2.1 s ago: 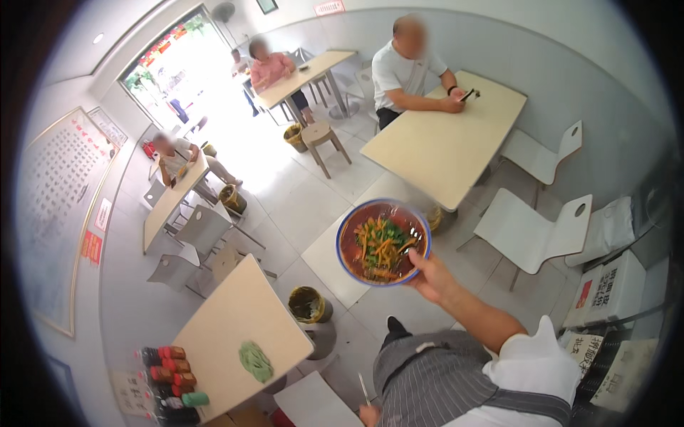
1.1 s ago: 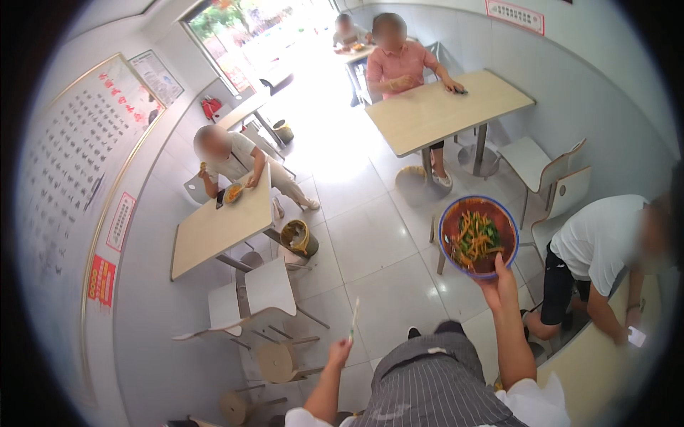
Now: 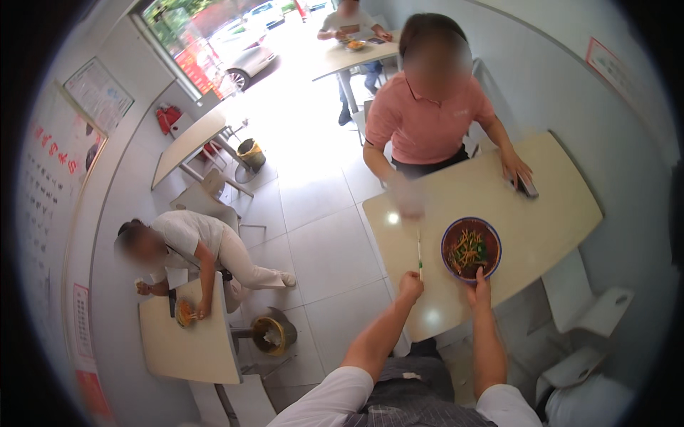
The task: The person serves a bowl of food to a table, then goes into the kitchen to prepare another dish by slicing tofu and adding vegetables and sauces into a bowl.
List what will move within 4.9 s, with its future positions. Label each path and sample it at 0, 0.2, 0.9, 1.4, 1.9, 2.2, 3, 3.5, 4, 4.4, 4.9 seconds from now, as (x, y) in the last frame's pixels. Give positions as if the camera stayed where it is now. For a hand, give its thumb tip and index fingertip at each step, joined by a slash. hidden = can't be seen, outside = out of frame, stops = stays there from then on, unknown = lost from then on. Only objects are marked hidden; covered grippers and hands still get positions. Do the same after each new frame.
blue-rimmed bowl of food: (470, 250) (473, 231) (475, 214) hidden hidden hidden hidden hidden hidden hidden hidden
left hand: (423, 279)/(420, 276) (429, 273)/(425, 266) outside outside outside outside unknown
right hand: (482, 267)/(482, 257) (484, 250)/(482, 243) (466, 262)/(460, 266) (321, 419)/(322, 417) outside outside unknown

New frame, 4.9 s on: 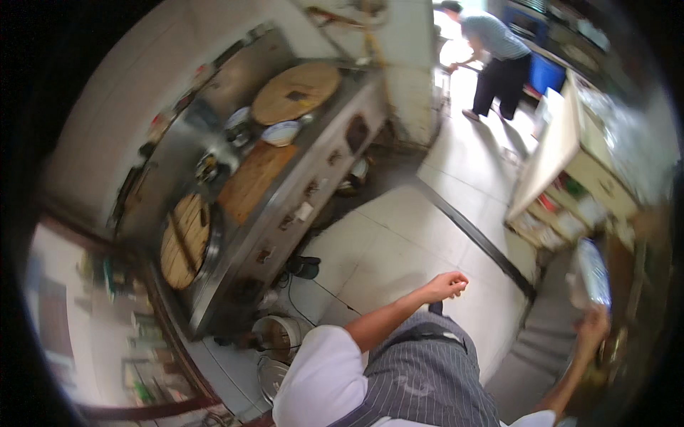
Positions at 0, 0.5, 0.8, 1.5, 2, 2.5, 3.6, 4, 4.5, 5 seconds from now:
large blue-and-white bowl: (591, 278) (262, 218) (246, 227) (270, 241) (272, 243) (268, 210) hidden hidden hidden hidden
small blue-and-white bowl: (281, 132) (281, 132) (280, 128) (218, 183) (217, 183) (194, 142) stops
left hand: (462, 282)/(464, 282) (268, 238)/(262, 239) (251, 245)/(246, 246) (280, 235)/(276, 247) (283, 233)/(281, 243) (287, 195)/(290, 209) (425, 291)/(426, 292) (391, 350)/(392, 349) (268, 238)/(270, 239) (270, 180)/(272, 182)
right hand: (585, 310)/(587, 307) (288, 187)/(285, 180) (296, 135)/(299, 140) (248, 193)/(248, 196) (237, 192)/(237, 194) (249, 207)/(252, 222) outside (320, 279)/(320, 275) (339, 217)/(344, 219) (269, 135)/(270, 129)

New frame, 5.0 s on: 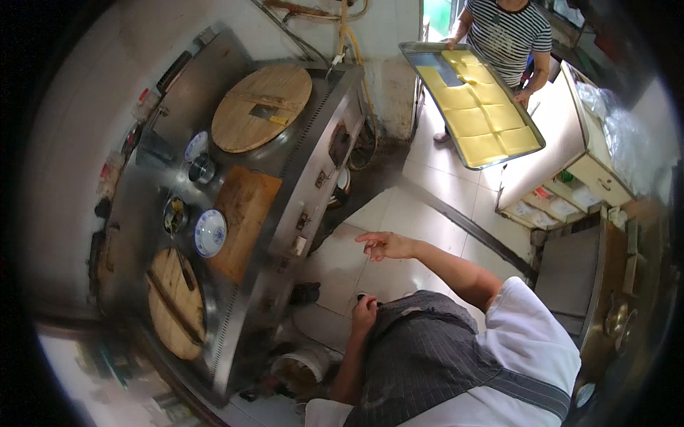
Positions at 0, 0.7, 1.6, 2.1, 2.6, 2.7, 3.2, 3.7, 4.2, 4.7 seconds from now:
metal tray of yellow tofu: (473, 104) (473, 104) (227, 84) (242, 95) (251, 95) (254, 96) (258, 96) (254, 101) stops
yellow-handled cleaver: (267, 113) (267, 113) hidden hidden hidden hidden (245, 139) (219, 240) (220, 265) (203, 260)
left hand: (373, 301)/(373, 299) (335, 187)/(339, 183) (235, 147)/(229, 150) (224, 137)/(220, 149) (276, 128)/(271, 127) (281, 130)/(274, 126) (265, 156)/(259, 160) (244, 257)/(246, 254) (247, 256)/(243, 265) (228, 258)/(223, 265)
right hand: (375, 257)/(364, 240) (409, 96)/(406, 94) (331, 70)/(334, 65) (348, 112)/(353, 112) (308, 115)/(311, 113) (309, 115)/(312, 113) (314, 115)/(316, 115) (310, 79)/(313, 77) (307, 90)/(309, 88) (328, 86)/(330, 82)

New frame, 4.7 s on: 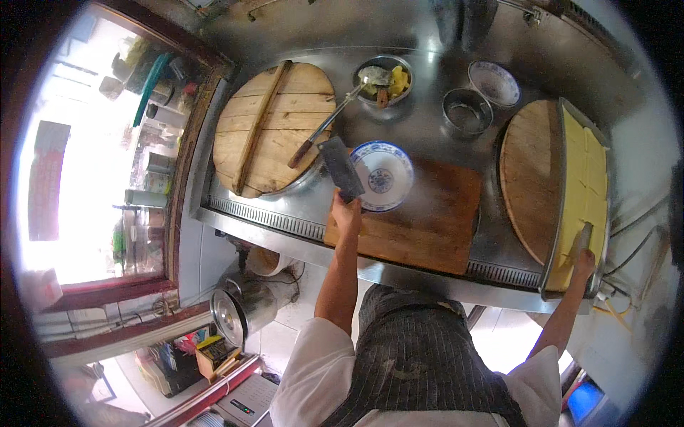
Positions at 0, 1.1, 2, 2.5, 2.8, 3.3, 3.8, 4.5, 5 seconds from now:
small blue-and-white bowl: (379, 175) (253, 165) (273, 164) stops
yellow-handled cleaver: (341, 169) (220, 194) (299, 177) (344, 187) (470, 236) (324, 190) (345, 196) (355, 221) (358, 185)
yellow tofu slab: hidden (542, 258) (568, 273) (485, 244) (526, 269) (432, 223) (408, 204) (411, 199) (411, 199)
left hand: (358, 199)/(347, 189) (247, 197)/(235, 192) (310, 209)/(305, 202) (353, 215)/(349, 204) (440, 244)/(436, 239) (336, 221)/(336, 224) (342, 229)/(343, 230) (355, 247)/(352, 244) (346, 235)/(347, 223)
right hand: (581, 254)/(586, 254) (556, 255)/(559, 253) (571, 260)/(585, 257) (507, 242)/(529, 237) (536, 272)/(556, 267) (438, 219)/(456, 210) (419, 200)/(421, 190) (294, 159)/(289, 154) (295, 182)/(296, 179)

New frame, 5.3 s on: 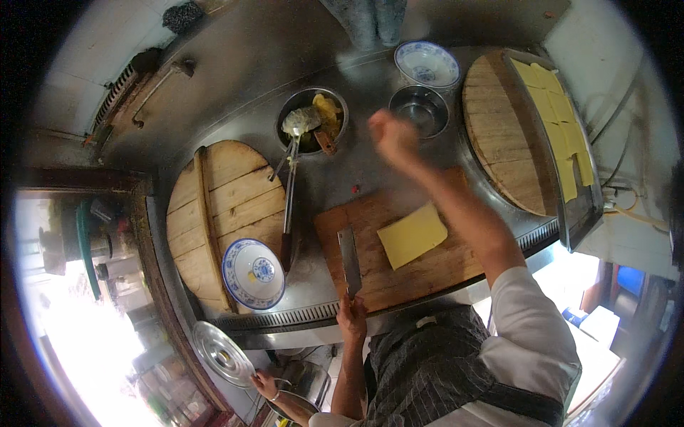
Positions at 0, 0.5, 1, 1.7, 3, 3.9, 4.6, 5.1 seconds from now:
yellow-handled cleaver: (349, 260) (344, 241) (404, 221) (395, 227) (401, 231) (390, 236) (398, 246) (410, 247)
left hand: (361, 300)/(349, 287) (345, 281)/(340, 273) (375, 247)/(375, 237) (355, 258)/(354, 248) (376, 257)/(371, 249) (354, 267)/(348, 265) (365, 278)/(364, 272) (387, 267)/(381, 264)
right hand: (377, 134)/(378, 132) (399, 151)/(405, 133) (419, 241)/(417, 224) (411, 238)/(412, 229) (420, 250)/(420, 239) (420, 248)/(422, 236) (420, 252)/(422, 244) (427, 256)/(429, 245)

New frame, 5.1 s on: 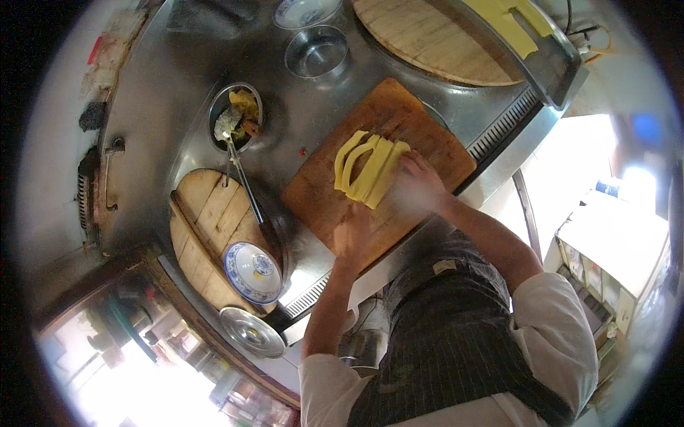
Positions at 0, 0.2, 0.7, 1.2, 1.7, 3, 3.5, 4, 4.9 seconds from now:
yellow-handled cleaver: (376, 184) (384, 169) (370, 196) (331, 213) (351, 199) (349, 198) (349, 201) (350, 180) (364, 173)
yellow tofu slab: (370, 169) (370, 169) (370, 169) (363, 177) (357, 183) stops
left hand: (363, 215)/(357, 214) (374, 197)/(367, 192) (357, 237)/(349, 234) (355, 246)/(350, 248) (385, 220)/(381, 223) (389, 208)/(386, 213) (389, 205)/(384, 209) (392, 198)/(388, 201) (404, 190)/(399, 192)
right hand: (400, 184)/(394, 171) (398, 185)/(394, 174) (398, 179)/(395, 170) (358, 144)/(345, 138) (370, 166)/(358, 169) (369, 183)/(363, 185) (373, 177)/(365, 181) (380, 171)/(372, 174) (386, 165)/(377, 166)

